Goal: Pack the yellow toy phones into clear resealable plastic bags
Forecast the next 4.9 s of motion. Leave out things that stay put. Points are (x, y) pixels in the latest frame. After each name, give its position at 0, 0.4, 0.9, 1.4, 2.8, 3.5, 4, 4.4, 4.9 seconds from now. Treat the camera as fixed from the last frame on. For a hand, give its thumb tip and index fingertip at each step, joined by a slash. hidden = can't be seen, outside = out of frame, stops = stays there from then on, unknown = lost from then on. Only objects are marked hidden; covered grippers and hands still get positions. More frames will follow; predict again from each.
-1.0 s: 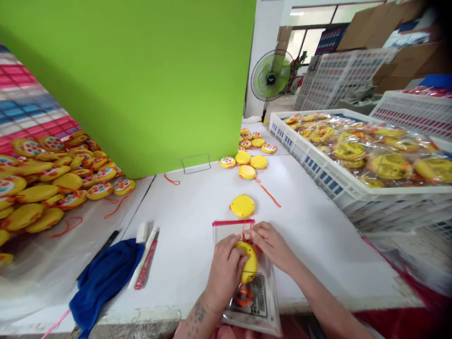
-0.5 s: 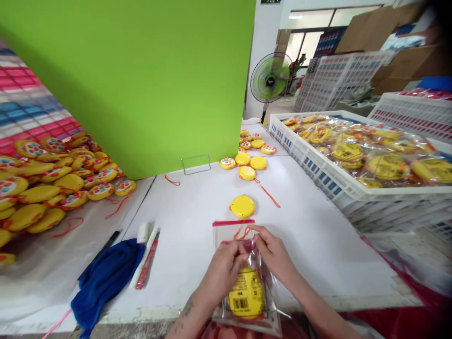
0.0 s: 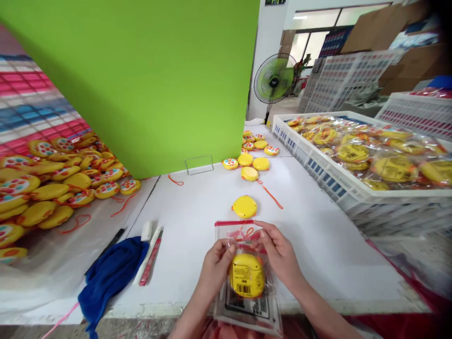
yellow toy phone with orange strap: (247, 275) (251, 275) (251, 272) (249, 271) (249, 265) hidden hidden hidden hidden
yellow toy phone with orange strap: (245, 206) (245, 206) (245, 206) (245, 206) (245, 206) (245, 206) (249, 219) (246, 255) (250, 273)
clear printed plastic bag: (247, 282) (252, 283) (254, 278) (252, 277) (249, 265) hidden hidden hidden hidden
clear printed plastic bag: hidden hidden hidden hidden (249, 296) (252, 285) stops
thin pink backing strip: hidden hidden (274, 226) hidden (342, 254) stops
thin pink backing strip: hidden hidden hidden hidden hidden (248, 247) (250, 248) (248, 244) (245, 238)
left hand: (234, 245)/(233, 243) (240, 246)/(243, 240) (235, 241)/(237, 241) (237, 243)/(236, 248) (230, 240)/(231, 252) (245, 258)/(244, 255) (244, 258)/(246, 257) (240, 253)/(244, 251) (242, 251)/(248, 257)
right hand: (262, 231)/(255, 222) (247, 241)/(233, 228) (292, 224)/(287, 221) (293, 226)/(286, 222) (263, 239)/(265, 248) (252, 207)/(253, 194) (255, 222)/(254, 205) (254, 240)/(253, 242) (258, 240)/(251, 229)

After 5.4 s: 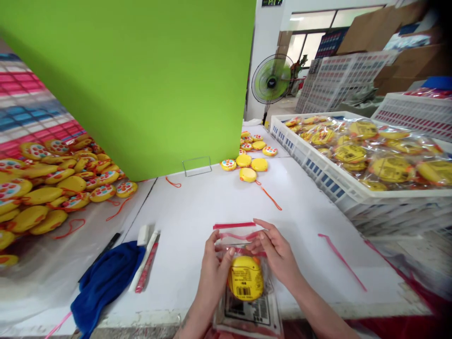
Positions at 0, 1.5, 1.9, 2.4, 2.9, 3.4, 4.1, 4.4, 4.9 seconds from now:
yellow toy phone with orange strap: (246, 278) (251, 276) (251, 276) (257, 270) (258, 270) (331, 146) hidden hidden hidden
yellow toy phone with orange strap: (248, 174) (248, 174) (248, 174) (248, 174) (248, 174) (248, 174) (249, 176) (257, 193) (248, 196)
clear printed plastic bag: (246, 284) (254, 283) (253, 284) (257, 270) (258, 270) (331, 146) hidden hidden hidden
clear printed plastic bag: hidden hidden hidden (250, 307) (250, 307) (252, 291) stops
thin pink backing strip: (240, 236) hidden (359, 258) stops
left hand: (229, 247)/(221, 233) (235, 245)/(236, 244) (239, 251)/(238, 248) (236, 250)/(239, 246) (234, 250)/(234, 261) (242, 251)/(243, 257) (247, 263)/(244, 263) (246, 264)/(247, 267) (249, 266)/(248, 268)

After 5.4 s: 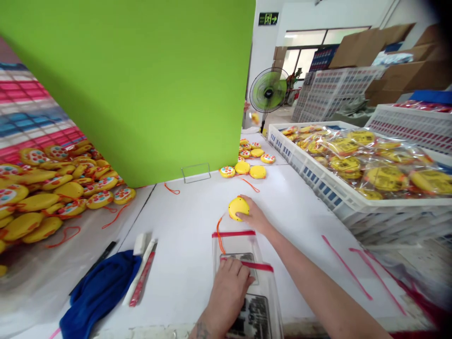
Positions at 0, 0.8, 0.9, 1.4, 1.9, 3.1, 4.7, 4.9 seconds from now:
yellow toy phone with orange strap: (239, 209) (250, 248) (249, 253) (249, 277) (249, 313) (245, 295) (247, 288) (248, 287)
thin pink backing strip: (254, 266) (256, 266) (259, 267) (265, 269) hidden hidden (321, 246) (321, 241)
left hand: (249, 277)/(248, 277) (249, 277)/(253, 272) (250, 276)/(251, 276) (245, 271)/(247, 272) (245, 268)/(247, 273) (234, 260)/(237, 259) (232, 254)/(232, 254) (238, 260)/(236, 258)
right hand: (238, 214)/(240, 197) (253, 245)/(247, 230) (250, 247)/(243, 235) (260, 245)/(256, 251) (254, 246)/(246, 235) (258, 248)/(253, 235) (324, 234)/(333, 226) (300, 234)/(297, 232)

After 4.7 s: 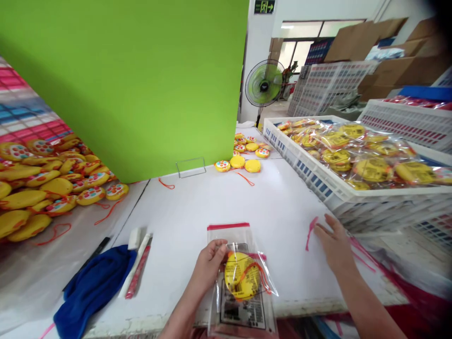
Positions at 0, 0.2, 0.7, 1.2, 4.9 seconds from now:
yellow toy phone with orange strap: (253, 166) (253, 166) (253, 166) (253, 166) (269, 211)
clear printed plastic bag: (245, 283) (245, 282) (244, 277) (245, 268) hidden
thin pink backing strip: (311, 233) (319, 238) stops
left hand: (227, 245)/(227, 244) (232, 250)/(231, 248) (228, 249)/(229, 246) (222, 253)/(223, 256) (234, 255)/(232, 245)
right hand: (315, 223)/(323, 216) (292, 224)/(289, 222) (255, 242)/(255, 241) (260, 242)/(261, 245) (264, 211)/(263, 201)

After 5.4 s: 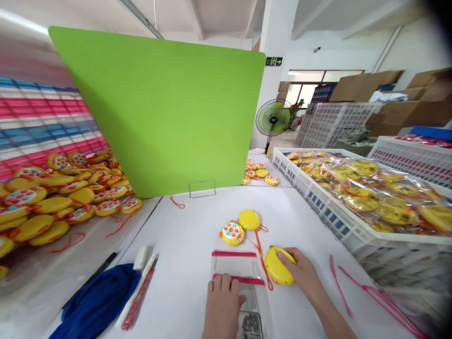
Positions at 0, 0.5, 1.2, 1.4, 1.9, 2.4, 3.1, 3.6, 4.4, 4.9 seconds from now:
yellow toy phone with orange strap: (280, 266) (291, 251) (280, 251) (259, 295) (251, 269) (246, 279) (244, 303) (244, 329) (250, 324) (251, 325)
clear printed plastic bag: (247, 313) (247, 313) (247, 313) (246, 312) (246, 312) (248, 314) (251, 316) (246, 318) (257, 323) (254, 321)
thin pink backing strip: (242, 280) (242, 280) (242, 280) (238, 279) (227, 276) (225, 276) (232, 275) (237, 274) (240, 270) (285, 264)
left hand: (237, 294)/(237, 289) (238, 298)/(243, 299) (237, 297)/(239, 269) (234, 297)/(236, 267) (241, 294)/(245, 293) (240, 295)/(245, 298) (239, 289)/(243, 294) (223, 283)/(215, 264) (240, 284)/(244, 278) (232, 278)/(233, 276)
right hand: (278, 252)/(281, 253) (300, 246)/(296, 240) (284, 253)/(286, 243) (270, 303)/(260, 279) (258, 271)/(257, 253) (251, 266)/(244, 257) (254, 275)/(244, 266) (259, 269)/(254, 253) (242, 278)/(229, 257) (302, 260)/(299, 258)

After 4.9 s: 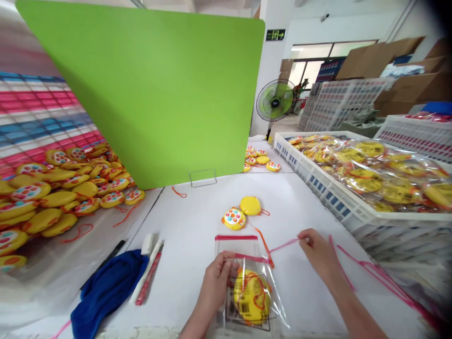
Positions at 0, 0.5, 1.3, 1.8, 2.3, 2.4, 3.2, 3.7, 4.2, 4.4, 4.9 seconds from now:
yellow toy phone with orange strap: (252, 298) (251, 294) (248, 289) (250, 284) (254, 278) (266, 246) hidden hidden hidden hidden hidden
yellow toy phone with orange strap: (234, 218) (234, 218) (234, 218) (234, 218) (234, 218) (234, 218) (237, 223) (243, 229) (254, 226) (247, 228) (241, 233)
clear printed plastic bag: (253, 295) (252, 293) (250, 289) (250, 284) (254, 278) (266, 246) hidden hidden hidden hidden hidden
thin pink backing strip: (284, 245) (313, 278) (309, 256) stops
left hand: (233, 259)/(235, 257) (237, 263)/(236, 271) (232, 260)/(233, 264) (228, 266)/(229, 268) (234, 268)/(222, 269) (235, 272)/(229, 268) (242, 276)/(243, 269) (241, 276)/(250, 276) (242, 276)/(249, 273) (244, 281)/(260, 263) (245, 274)/(250, 264)
right hand: (301, 241)/(298, 238) (314, 244)/(302, 228) (259, 256)/(259, 256) (270, 261)/(264, 261) (266, 248)/(272, 260) (289, 230)/(288, 236) (274, 257)/(276, 262) (244, 235)/(240, 221) (254, 228)/(252, 215) (246, 229)/(249, 218) (243, 230)/(243, 219)

